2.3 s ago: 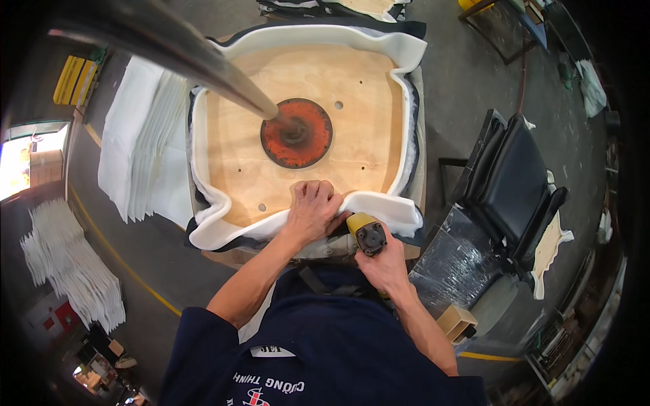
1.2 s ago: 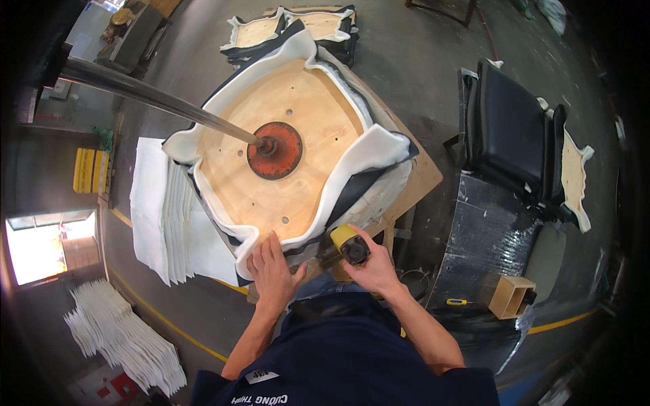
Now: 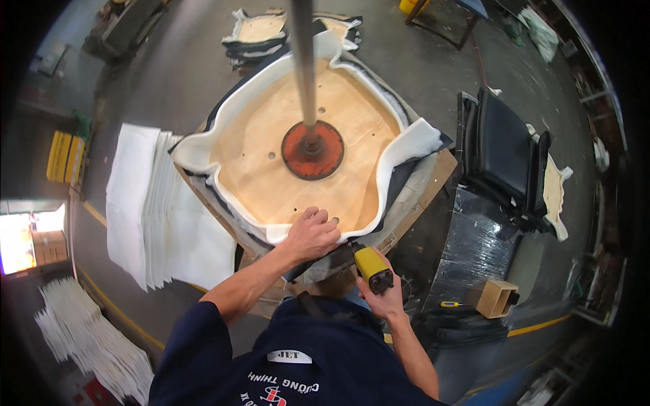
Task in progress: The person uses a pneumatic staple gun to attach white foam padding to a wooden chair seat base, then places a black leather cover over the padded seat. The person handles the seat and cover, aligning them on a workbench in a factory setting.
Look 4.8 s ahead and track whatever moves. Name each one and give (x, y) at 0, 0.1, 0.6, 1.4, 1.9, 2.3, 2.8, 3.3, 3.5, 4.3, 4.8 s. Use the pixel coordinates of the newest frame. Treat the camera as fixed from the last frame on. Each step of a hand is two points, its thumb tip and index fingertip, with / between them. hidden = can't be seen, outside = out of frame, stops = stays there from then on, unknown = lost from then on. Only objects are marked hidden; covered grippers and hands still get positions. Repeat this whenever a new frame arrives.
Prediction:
yellow pneumatic staple gun: (374, 270) (372, 262) (369, 246) (409, 242) (413, 224) (413, 229) (417, 212) (406, 201) (411, 200) (418, 205) (413, 208)
left hand: (334, 243)/(327, 239) (339, 239)/(328, 232) (342, 233)/(331, 224) (332, 224)/(325, 208) (372, 225)/(348, 201) (370, 225)/(347, 214) (379, 214)/(364, 213) (379, 204)/(364, 205) (377, 200)/(363, 201) (380, 220)/(360, 205) (381, 210)/(364, 207)
right hand: (360, 279)/(372, 250) (355, 273)/(367, 243) (350, 262)/(360, 235) (395, 256)/(404, 223) (402, 240)/(404, 211) (404, 244)/(405, 215) (405, 231)/(404, 204) (395, 219)/(394, 190) (399, 217)/(397, 188) (407, 224)/(408, 194) (403, 229)/(403, 194)

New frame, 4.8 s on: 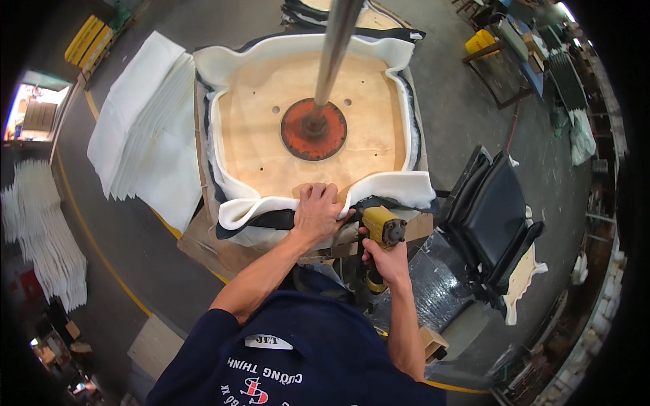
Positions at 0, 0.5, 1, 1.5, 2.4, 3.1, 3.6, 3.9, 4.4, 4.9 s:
yellow pneumatic staple gun: (384, 228) (381, 217) (372, 220) (380, 235) (376, 224) (371, 227) (368, 227) (370, 225) (378, 235) (370, 228)
left hand: (353, 215)/(338, 205) (352, 207)/(338, 203) (352, 207)/(341, 204) (342, 227)/(324, 209) (343, 219)/(332, 207) (344, 212)/(331, 207) (344, 207)/(331, 205) (346, 205)/(334, 201) (342, 220)/(329, 204) (341, 211)/(328, 207)
right hand: (365, 244)/(381, 211) (363, 232)/(375, 202) (360, 235)/(369, 203) (362, 249)/(377, 216) (360, 240)/(374, 207) (355, 243)/(365, 208) (350, 243)/(364, 209) (352, 242)/(366, 208) (359, 246)/(376, 214) (353, 244)/(364, 207)

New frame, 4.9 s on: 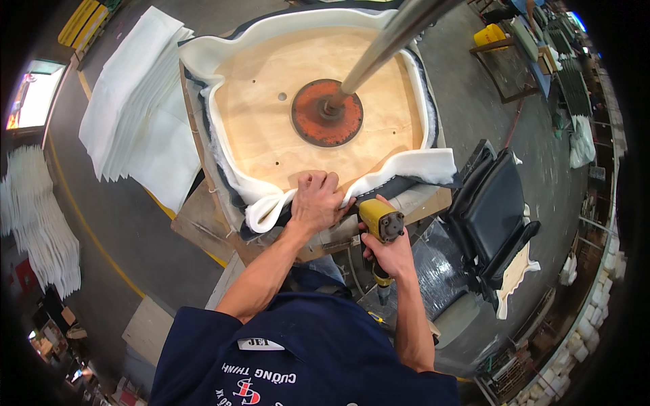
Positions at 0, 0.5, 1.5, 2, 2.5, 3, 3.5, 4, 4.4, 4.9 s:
yellow pneumatic staple gun: (382, 222) (381, 214) (384, 213) (382, 219) (381, 225) (384, 222) (380, 222) (376, 210) (368, 223) (368, 224)
left hand: (352, 202)/(337, 197) (354, 199)/(341, 191) (356, 202)/(341, 195) (351, 200)/(337, 192) (352, 202)/(342, 195) (344, 207)/(335, 190) (349, 201)/(342, 193) (348, 201)/(344, 183) (346, 207)/(347, 167) (341, 210)/(350, 168)
right hand: (364, 238)/(375, 199) (365, 230)/(376, 196) (367, 228)/(381, 194) (362, 234)/(377, 199) (362, 240)/(376, 201) (366, 238)/(381, 202) (363, 240)/(376, 201) (363, 230)/(371, 195) (353, 239)/(365, 202) (351, 239)/(365, 201)

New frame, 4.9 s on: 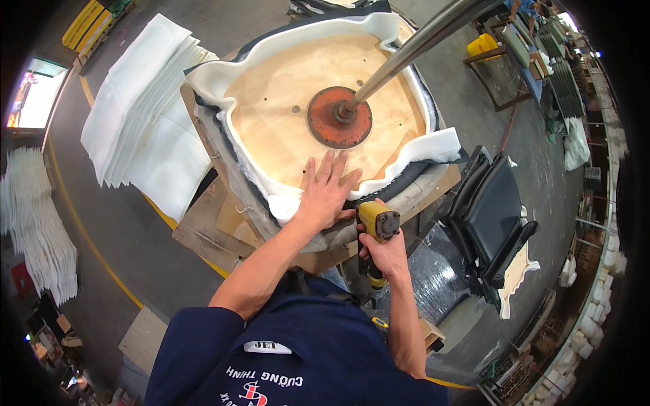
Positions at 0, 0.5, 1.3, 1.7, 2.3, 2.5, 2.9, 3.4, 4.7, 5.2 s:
yellow pneumatic staple gun: (379, 222) (381, 220) (379, 222) (369, 217) (382, 289) (380, 284) (367, 281) (375, 251) (375, 232) (393, 229)
left hand: (351, 211)/(359, 171) (350, 211)/(361, 172) (347, 213)/(356, 170) (346, 210)/(357, 172) (359, 192)/(359, 161) (356, 173)/(351, 156) (321, 222)/(323, 200) (342, 211)/(342, 201) (355, 204)/(348, 191) (359, 209)/(353, 198)
right hand: (363, 237)/(374, 202) (363, 233)/(376, 199) (361, 236)/(375, 202) (356, 232)/(366, 202) (368, 297)/(386, 271) (366, 294)/(386, 269) (353, 290)/(372, 262) (357, 259)/(379, 231) (360, 242)/(379, 211) (376, 244)/(387, 210)

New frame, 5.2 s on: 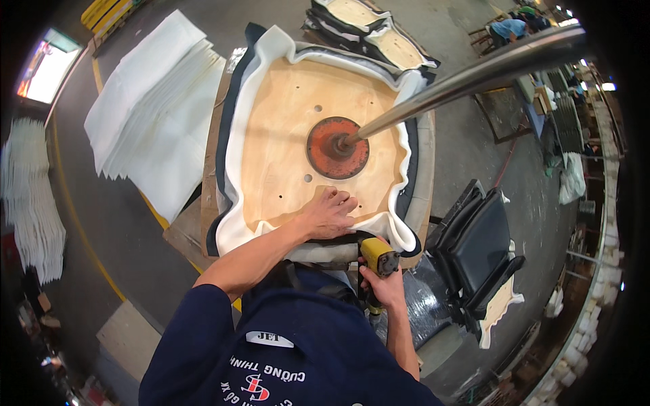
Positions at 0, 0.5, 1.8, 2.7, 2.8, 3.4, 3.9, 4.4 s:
yellow pneumatic staple gun: (379, 258) (376, 241) (346, 271) (330, 255) (328, 252) (378, 257) (374, 244) (369, 241)
left hand: (348, 235)/(343, 225) (354, 229)/(350, 216) (311, 253)/(307, 242) (310, 246)/(312, 236) (308, 244)/(309, 234) (324, 261)/(349, 247) (330, 258)/(351, 243) (335, 257)/(351, 241)
right hand: (361, 272)/(376, 239) (361, 255)/(371, 226) (330, 280)/(350, 251) (314, 265)/(331, 237) (313, 264)/(330, 235) (360, 264)/(378, 240) (354, 251)/(360, 242) (351, 249)/(363, 229)

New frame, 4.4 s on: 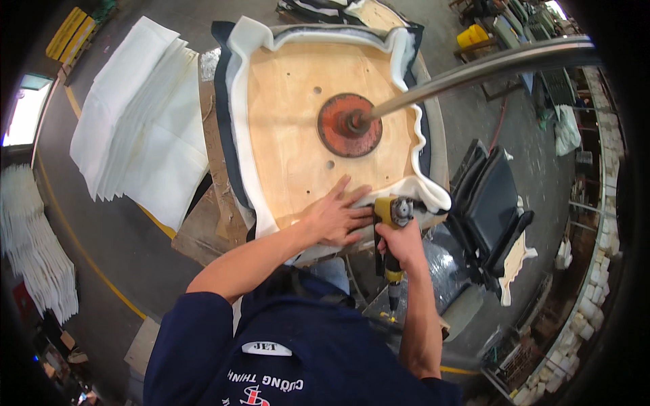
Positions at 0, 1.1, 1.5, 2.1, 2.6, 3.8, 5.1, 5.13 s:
yellow pneumatic staple gun: (393, 215) (388, 215) (376, 220) (374, 223) (373, 221) (353, 219) (353, 315) (353, 314)
wooden chair seat with white foam and black cover: (333, 129) (329, 127) (330, 129) (328, 128) (331, 127) (330, 128) (343, 141) (344, 141)
left hand: (360, 236)/(373, 218) (354, 245)/(365, 220) (353, 244)/(358, 224) (337, 256)/(345, 225) (334, 260)/(342, 225) (325, 253)/(332, 227) (341, 251)/(354, 230) (336, 246)/(350, 224)
right hand: (378, 226)/(385, 204) (371, 228)/(380, 200) (362, 230)/(364, 219) (358, 235)/(361, 217) (354, 234)/(357, 219) (337, 238)/(343, 213) (343, 321)/(362, 299) (344, 321)/(363, 300)

